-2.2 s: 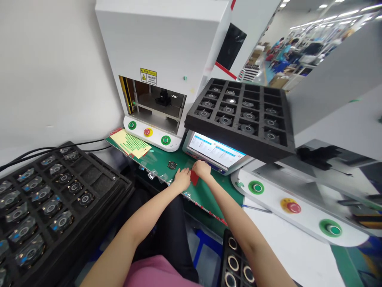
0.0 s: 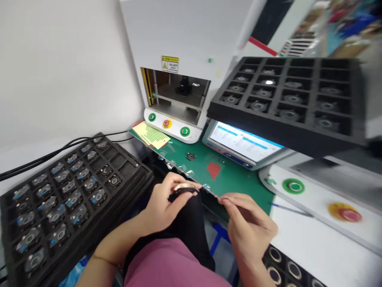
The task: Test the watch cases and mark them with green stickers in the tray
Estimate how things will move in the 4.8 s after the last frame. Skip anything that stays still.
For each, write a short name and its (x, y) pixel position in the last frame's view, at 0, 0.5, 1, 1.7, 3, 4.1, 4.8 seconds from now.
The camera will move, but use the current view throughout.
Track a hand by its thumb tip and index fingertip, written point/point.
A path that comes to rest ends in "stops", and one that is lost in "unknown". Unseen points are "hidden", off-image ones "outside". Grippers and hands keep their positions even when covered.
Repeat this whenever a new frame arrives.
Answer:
rose-gold watch case with black back: (185, 189) (210, 210) (213, 214) (214, 199) (222, 216) (209, 197) (209, 203)
small red sticker: (218, 199) (228, 207) (231, 207) (232, 210) (230, 224) (206, 185) hidden
left hand: (189, 193)/(189, 187) (214, 215)/(218, 212) (215, 219)/(221, 213) (211, 191)/(225, 191) (232, 248)/(237, 203) (205, 186)/(220, 194) (213, 202)/(216, 206)
right hand: (221, 200)/(228, 200) (229, 208)/(234, 210) (230, 205)/(235, 209) (232, 210)/(236, 213) (232, 222)/(236, 234) (243, 207)/(246, 215) (215, 200)/(208, 190)

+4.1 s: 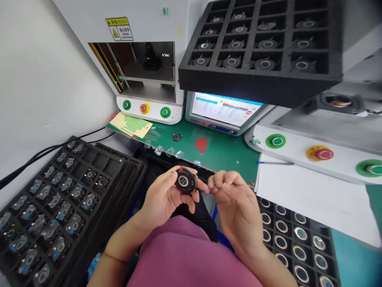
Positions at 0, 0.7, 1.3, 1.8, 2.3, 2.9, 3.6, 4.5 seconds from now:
rose-gold watch case with black back: (186, 181) (185, 186) (203, 188) (203, 194) (209, 205) (204, 203) (198, 191) (220, 148)
small red sticker: (181, 170) hidden hidden (209, 189) (209, 192) hidden hidden hidden
left hand: (180, 171)/(196, 175) (194, 184)/(199, 186) (210, 186)/(214, 185) (208, 197)/(219, 196) (212, 197)/(220, 209) (206, 188)/(207, 217) (203, 174)/(206, 197) (184, 128)/(182, 126)
right hand: (221, 182)/(226, 189) (193, 182)/(186, 173) (211, 177)/(202, 176) (212, 190)/(200, 177) (206, 214)/(214, 183) (195, 205)/(202, 186) (191, 206)/(200, 176) (220, 149)/(222, 147)

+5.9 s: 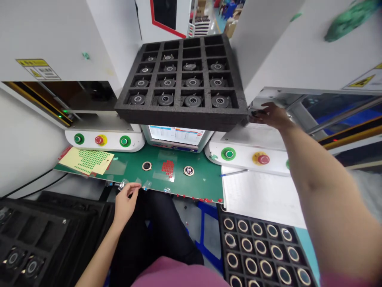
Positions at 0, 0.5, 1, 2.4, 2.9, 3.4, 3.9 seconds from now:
rose-gold watch case with black back: (262, 112) (262, 112) (229, 170) hidden hidden hidden hidden
left hand: (139, 188)/(140, 187) (147, 189)/(147, 189) (184, 208)/(192, 209) outside outside outside outside

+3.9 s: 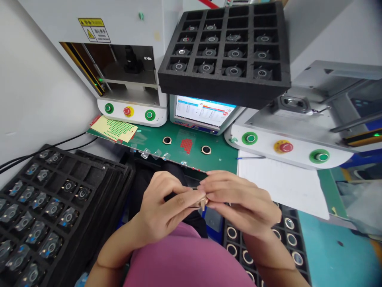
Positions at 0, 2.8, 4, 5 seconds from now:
rose-gold watch case with black back: (199, 199) (223, 33) hidden (242, 21)
rose-gold watch case with black back: (69, 187) hidden (59, 191) (154, 184)
left hand: (195, 203)/(204, 195) (230, 43)/(240, 42) (71, 183)/(65, 186) (152, 178)/(159, 171)
right hand: (205, 203)/(207, 200) (168, 182)/(167, 184) (161, 198)/(164, 199) (211, 174)/(210, 181)

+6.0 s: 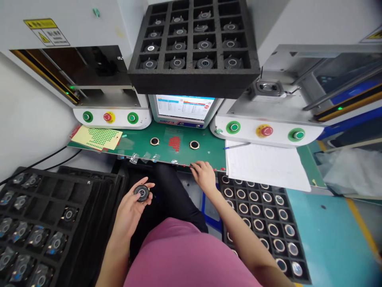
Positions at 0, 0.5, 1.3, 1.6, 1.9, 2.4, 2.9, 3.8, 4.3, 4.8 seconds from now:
rose-gold watch case with black back: (141, 193) (139, 196) (141, 195) (141, 195) (141, 195) (141, 194) (142, 194) (155, 206) (147, 225) (147, 245)
small red sticker: hidden hidden hidden hidden hidden hidden (189, 167) (168, 204) (168, 209) (175, 224)
left hand: (143, 191)/(146, 179) (142, 194)/(145, 181) (143, 193)/(146, 182) (143, 193)/(146, 182) (145, 193)/(146, 182) (145, 193)/(146, 182) (145, 193)/(147, 182) (148, 202)/(159, 181) (166, 213)/(171, 211) (173, 231)/(178, 232)
right hand: (191, 168)/(190, 167) (191, 166)/(189, 168) (191, 166)/(189, 168) (191, 166)/(188, 168) (191, 167)/(189, 168) (191, 167)/(188, 168) (191, 166)/(188, 168) (165, 205)/(169, 211) (170, 209)/(165, 215) (177, 225)/(168, 224)

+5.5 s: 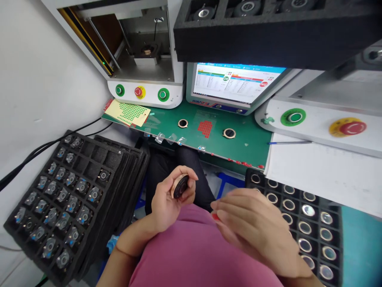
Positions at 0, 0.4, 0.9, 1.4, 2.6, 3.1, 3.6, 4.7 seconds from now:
rose-gold watch case with black back: (180, 187) (188, 189) (189, 192) (190, 191) (199, 189) (196, 189) (202, 193) (210, 215)
small red sticker: (215, 215) (206, 207) (196, 197) (195, 199) (199, 186) hidden hidden (205, 197)
left hand: (177, 173)/(196, 184) (180, 171)/(200, 182) (185, 174)/(202, 181) (185, 176)/(204, 183) (207, 194)/(214, 179) (204, 187)/(213, 189) (208, 195)/(218, 194) (204, 204)/(227, 219)
right hand: (214, 217)/(212, 217) (197, 200)/(198, 207) (196, 196)/(200, 206) (194, 198)/(201, 209) (201, 192)/(195, 186) (202, 183)/(191, 173) (209, 183)/(205, 188) (213, 247)/(215, 188)

